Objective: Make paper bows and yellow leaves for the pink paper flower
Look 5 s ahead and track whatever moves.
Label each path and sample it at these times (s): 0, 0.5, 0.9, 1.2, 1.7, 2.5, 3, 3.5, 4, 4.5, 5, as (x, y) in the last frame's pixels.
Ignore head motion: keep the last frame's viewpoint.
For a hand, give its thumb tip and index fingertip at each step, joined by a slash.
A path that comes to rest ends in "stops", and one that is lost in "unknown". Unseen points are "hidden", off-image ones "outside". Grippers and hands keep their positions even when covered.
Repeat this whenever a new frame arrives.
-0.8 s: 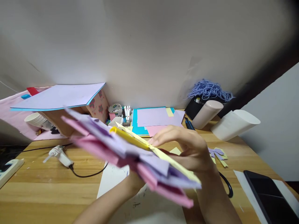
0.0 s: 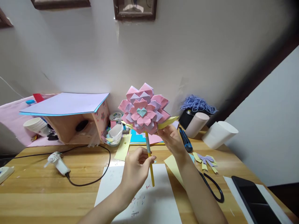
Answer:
pink and purple paper flower with yellow stem and leaves: (143, 116) (144, 115) (144, 115) (145, 115) (142, 115) (146, 117) (147, 117) (139, 121) (134, 125) stops
left hand: (153, 156)/(151, 158) (151, 155)/(148, 158) (149, 154)/(146, 157) (150, 153)/(147, 157) (151, 153)/(147, 156) (153, 154)/(151, 158) (156, 156)/(152, 159) (120, 130)/(126, 134) (112, 127)/(122, 131) (106, 127)/(125, 128) (128, 138)/(134, 133)
right hand: (159, 130)/(155, 121) (153, 128)/(152, 122) (150, 128)/(150, 122) (151, 128)/(151, 124) (148, 131)/(146, 124) (147, 131)/(146, 127) (147, 131)/(146, 127) (141, 136)/(142, 135) (137, 140)/(137, 139) (138, 138)/(138, 134) (138, 138)/(137, 134)

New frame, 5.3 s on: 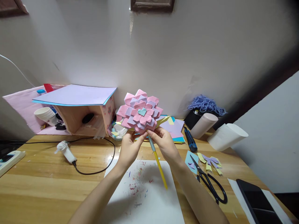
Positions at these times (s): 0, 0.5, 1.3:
left hand: (148, 133)/(145, 129) (152, 139)/(149, 137) (150, 138)/(142, 131)

